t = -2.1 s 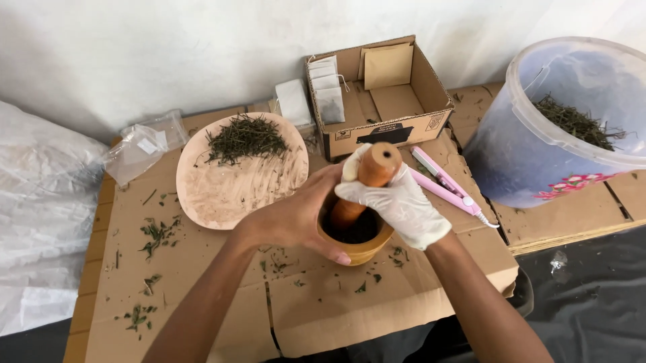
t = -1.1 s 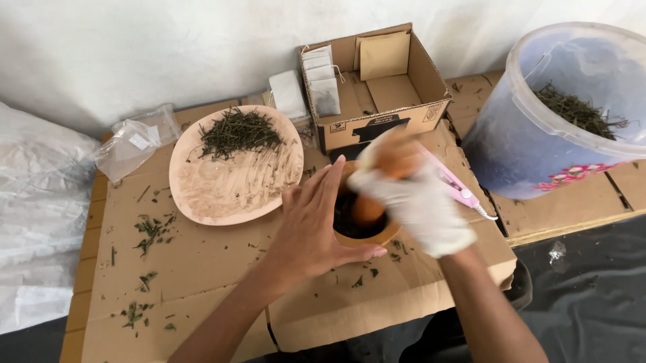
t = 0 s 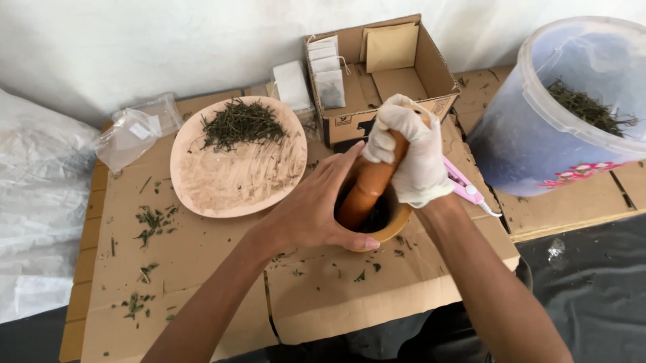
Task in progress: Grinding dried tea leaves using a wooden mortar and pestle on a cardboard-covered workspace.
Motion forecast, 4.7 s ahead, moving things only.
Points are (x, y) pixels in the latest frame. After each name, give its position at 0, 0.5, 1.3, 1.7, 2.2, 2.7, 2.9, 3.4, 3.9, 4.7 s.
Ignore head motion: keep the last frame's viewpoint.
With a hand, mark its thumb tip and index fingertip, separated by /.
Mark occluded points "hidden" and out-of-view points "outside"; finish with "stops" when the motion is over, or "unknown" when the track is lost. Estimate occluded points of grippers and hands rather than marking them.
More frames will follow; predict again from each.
wooden pestle: (376, 176) (371, 177) (382, 166) (363, 180) (387, 192) (365, 189) (361, 198) (387, 187) (362, 175) (379, 191)
left hand: (377, 257)/(360, 149) (378, 260)/(364, 154) (375, 258)/(363, 151) (383, 259)/(350, 142) (376, 261)/(351, 146) (383, 262)/(363, 165) (385, 260)/(369, 173) (382, 260)/(350, 143) (381, 259)/(353, 154) (384, 261)/(347, 145)
right hand: (379, 113)/(383, 127) (355, 139)/(357, 142) (378, 122)/(378, 128) (337, 126)/(342, 128) (356, 175)/(360, 169) (319, 166)/(331, 173) (317, 189)/(326, 177) (368, 139)/(372, 151) (342, 128)/(342, 137) (365, 128)/(364, 151)

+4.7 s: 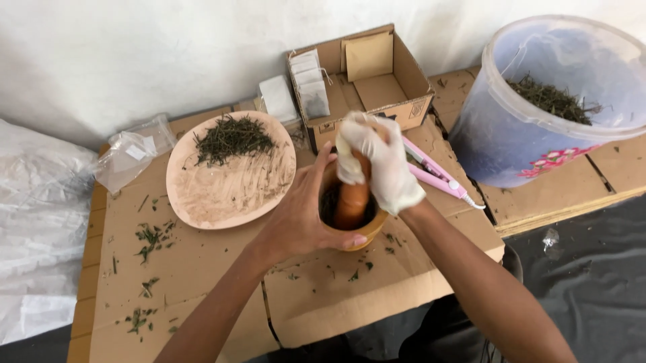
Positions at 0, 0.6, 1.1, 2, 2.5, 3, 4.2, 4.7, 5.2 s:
wooden pestle: (357, 184) (361, 189) (346, 171) (393, 177) (363, 176) (359, 177) (351, 171) (345, 170) (349, 165)
left hand: (367, 249)/(328, 144) (366, 249)/(329, 144) (365, 249)/(328, 145) (364, 242)/(332, 149) (364, 241)/(334, 149) (365, 241)/(335, 150) (364, 240)/(334, 147) (372, 237)/(327, 153) (339, 244)/(337, 150)
right hand: (340, 126)/(341, 148) (338, 141)/(338, 155) (344, 114)/(342, 135) (395, 150)/(397, 173) (348, 120)/(359, 142) (342, 124)/(350, 146) (347, 123)/(352, 139) (342, 117)/(349, 141) (336, 128)/(340, 143)

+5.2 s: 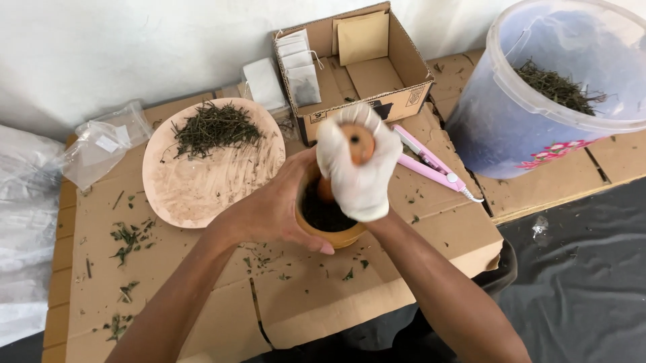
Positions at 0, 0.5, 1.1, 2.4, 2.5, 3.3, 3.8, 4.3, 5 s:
wooden pestle: (341, 167) (336, 159) (337, 167) (324, 167) (330, 170) (349, 162) (323, 182) (345, 161) (327, 176)
left hand: (330, 251)/(326, 146) (334, 249)/(324, 149) (335, 251)/(324, 150) (340, 259)/(317, 144) (338, 260)/(316, 143) (337, 259)/(314, 141) (343, 250)/(323, 169) (347, 260)/(320, 145) (344, 257)/(333, 162)
right hand: (326, 125)/(331, 143) (309, 116)/(319, 135) (312, 119)/(320, 136) (304, 110)/(306, 128) (322, 105)/(320, 129) (316, 112)/(322, 129) (263, 173)/(268, 177) (335, 92)/(332, 113) (261, 164)/(268, 169)

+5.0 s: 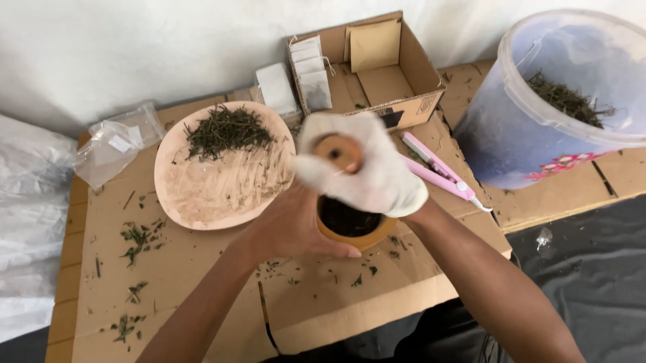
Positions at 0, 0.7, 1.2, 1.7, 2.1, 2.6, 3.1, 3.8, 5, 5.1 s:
wooden pestle: (348, 179) (331, 191) (354, 176) (337, 207) (368, 189) (351, 188) (363, 184) (355, 185) (357, 188) (367, 191)
wooden mortar: (355, 213) (356, 211) (356, 209) (362, 199) (353, 205) (352, 211) (350, 211) (352, 214) (354, 211) (352, 209)
left hand: (359, 261)/(349, 167) (356, 258)/(338, 166) (361, 263)/(334, 146) (349, 250)/(334, 158) (359, 264)/(335, 148) (356, 265)/(341, 159) (357, 256)/(338, 151) (350, 260)/(344, 151) (357, 268)/(340, 155) (360, 268)/(335, 157)
right hand: (285, 165)/(291, 171) (291, 202)/(310, 209) (331, 131)/(334, 148) (295, 218)/(301, 214) (361, 138)/(360, 158) (319, 159)/(322, 167) (378, 147)/(366, 161) (320, 148)/(333, 160) (357, 127)/(356, 148) (371, 127)/(369, 149)

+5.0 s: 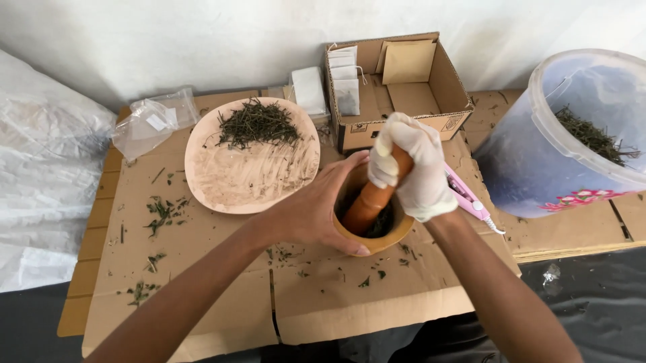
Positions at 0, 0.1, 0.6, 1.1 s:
wooden pestle: (378, 190) (388, 194) (352, 178) (331, 199)
wooden mortar: (371, 212) (370, 209) (339, 198) (326, 215)
left hand: (370, 265)/(363, 159) (372, 266)/(358, 159) (367, 240)/(309, 150) (340, 264)/(332, 154)
right hand: (386, 132)/(383, 151) (400, 134)/(395, 155) (331, 128)/(333, 145) (303, 167)/(309, 184)

